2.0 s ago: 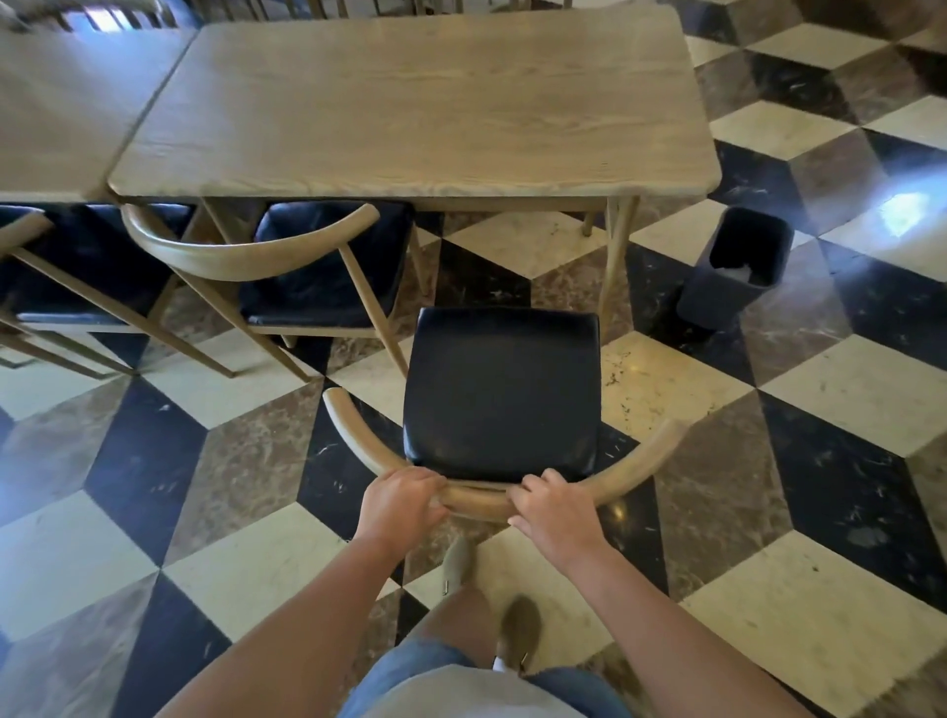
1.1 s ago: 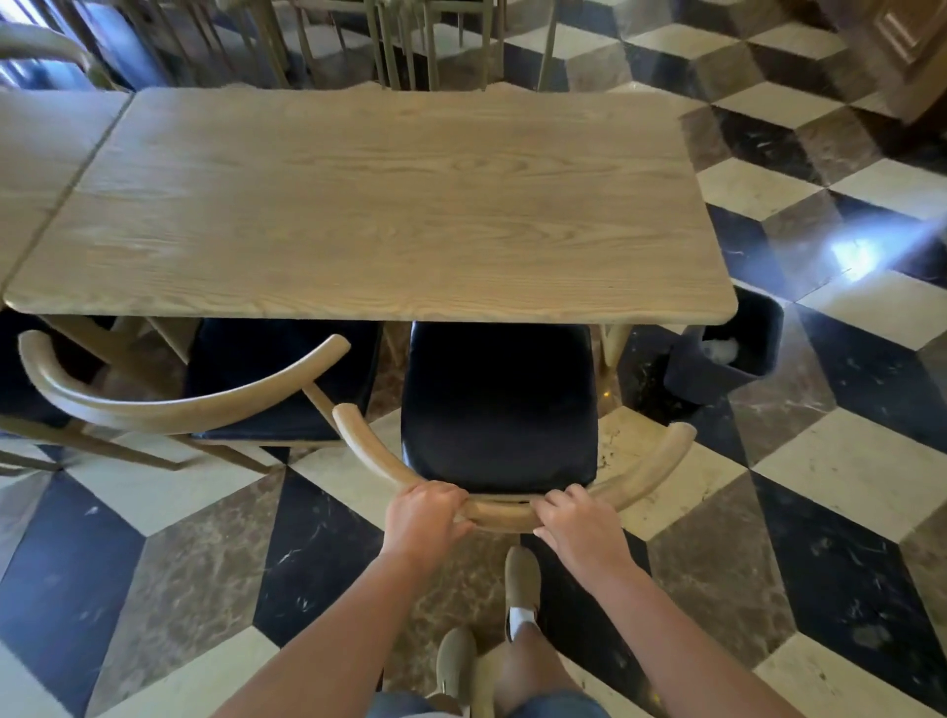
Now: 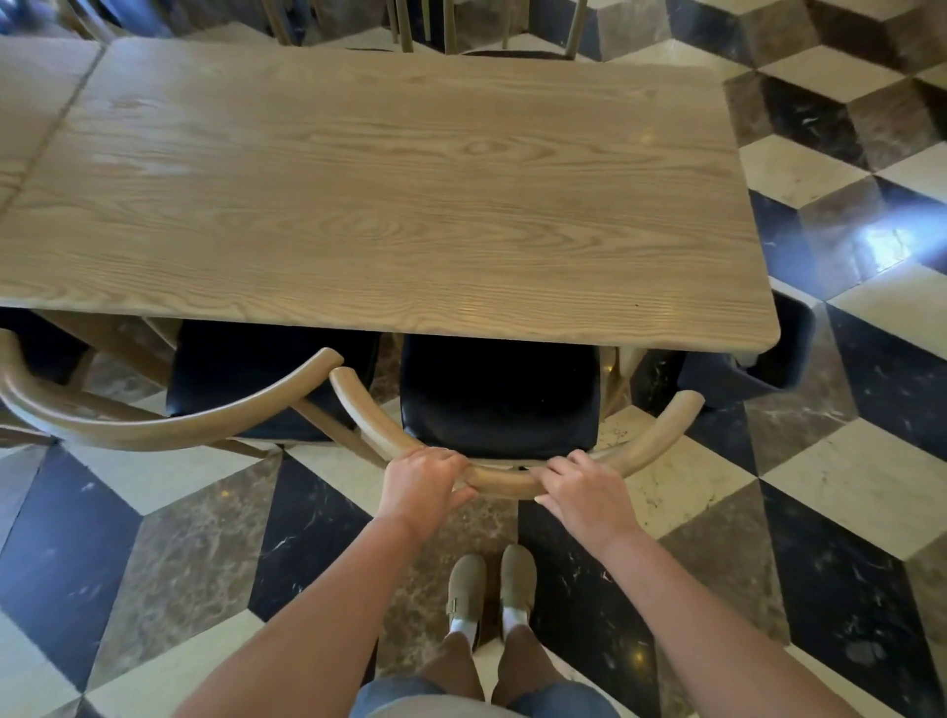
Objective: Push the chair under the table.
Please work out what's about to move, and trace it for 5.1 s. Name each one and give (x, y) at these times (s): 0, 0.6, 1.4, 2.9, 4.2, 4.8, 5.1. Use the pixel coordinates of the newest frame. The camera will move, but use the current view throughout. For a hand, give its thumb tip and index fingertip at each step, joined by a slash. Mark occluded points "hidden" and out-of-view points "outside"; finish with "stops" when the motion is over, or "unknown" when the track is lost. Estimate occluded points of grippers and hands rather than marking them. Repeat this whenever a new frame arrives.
wooden chair with black seat: (500, 407) (471, 380) (471, 380) hidden hidden hidden hidden
left hand: (476, 484)/(467, 456) (630, 433)/(611, 404) outside outside outside outside outside
right hand: (536, 501)/(536, 469) (677, 442)/(681, 415) outside outside outside outside outside

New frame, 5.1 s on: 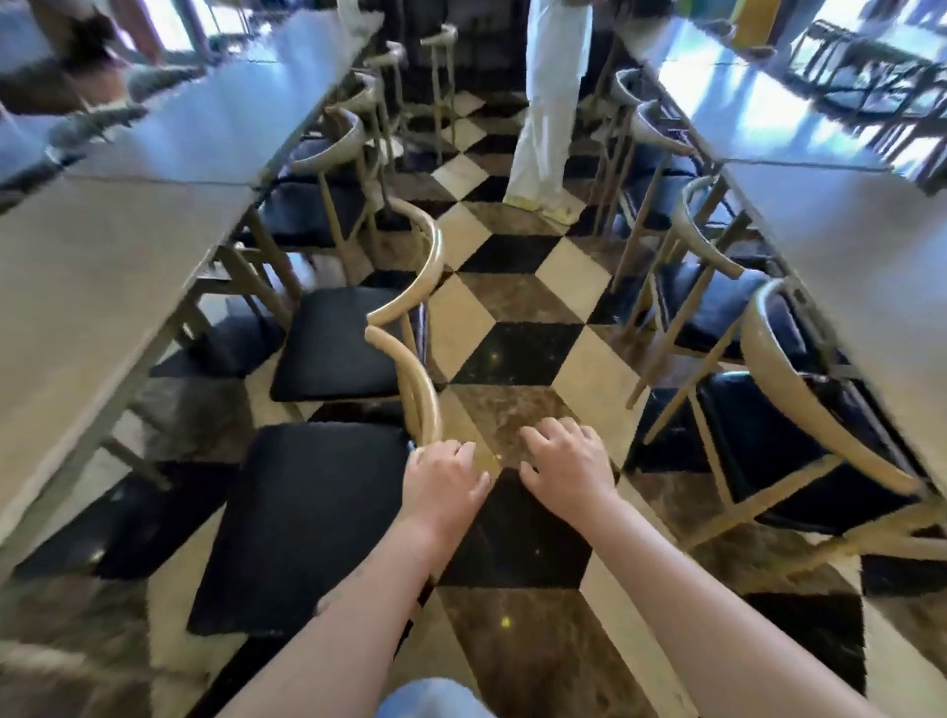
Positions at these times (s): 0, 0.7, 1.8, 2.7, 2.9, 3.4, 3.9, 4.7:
wooden chair with black seat: (318, 511) (318, 511) (340, 491) (203, 499) (173, 505) (152, 512) (136, 505) (166, 475)
left hand: (488, 464)/(473, 446) (415, 427)/(388, 422) (427, 457)/(402, 468) (240, 468)/(213, 480) (190, 478)/(163, 490) (141, 492)/(112, 503) (162, 438)/(137, 444) (353, 263)/(331, 265)
right hand: (519, 457)/(524, 432) (434, 419)/(405, 399) (429, 419)/(412, 423) (272, 435)/(257, 429) (212, 442)/(193, 442) (177, 450)/(162, 450) (173, 417)/(153, 420) (357, 257)/(336, 258)

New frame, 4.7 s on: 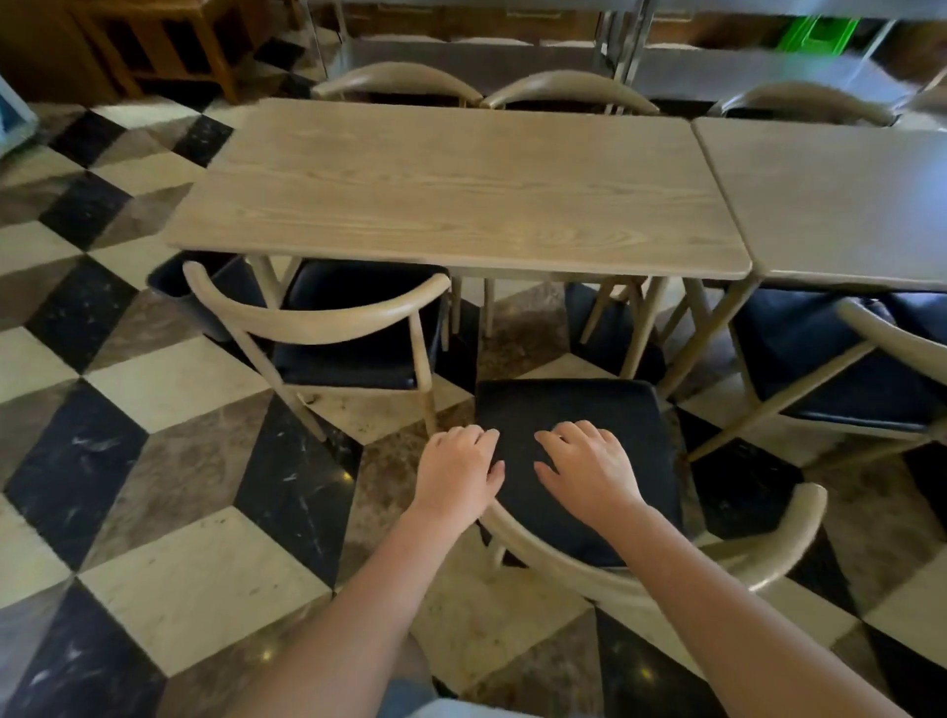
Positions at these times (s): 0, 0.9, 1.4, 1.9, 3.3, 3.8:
wooden chair with black seat: (592, 481) (583, 484) (585, 480) (583, 440) (579, 313) (595, 295)
left hand: (505, 455)/(500, 423) (631, 613)/(627, 576) (622, 586)/(612, 557) (617, 511)/(609, 487) (558, 344)/(557, 330) (570, 324)/(562, 311)
right hand: (533, 460)/(534, 427) (689, 623)/(678, 587) (696, 611)/(677, 581) (682, 538)/(666, 509) (622, 370)/(613, 343) (600, 324)/(599, 317)

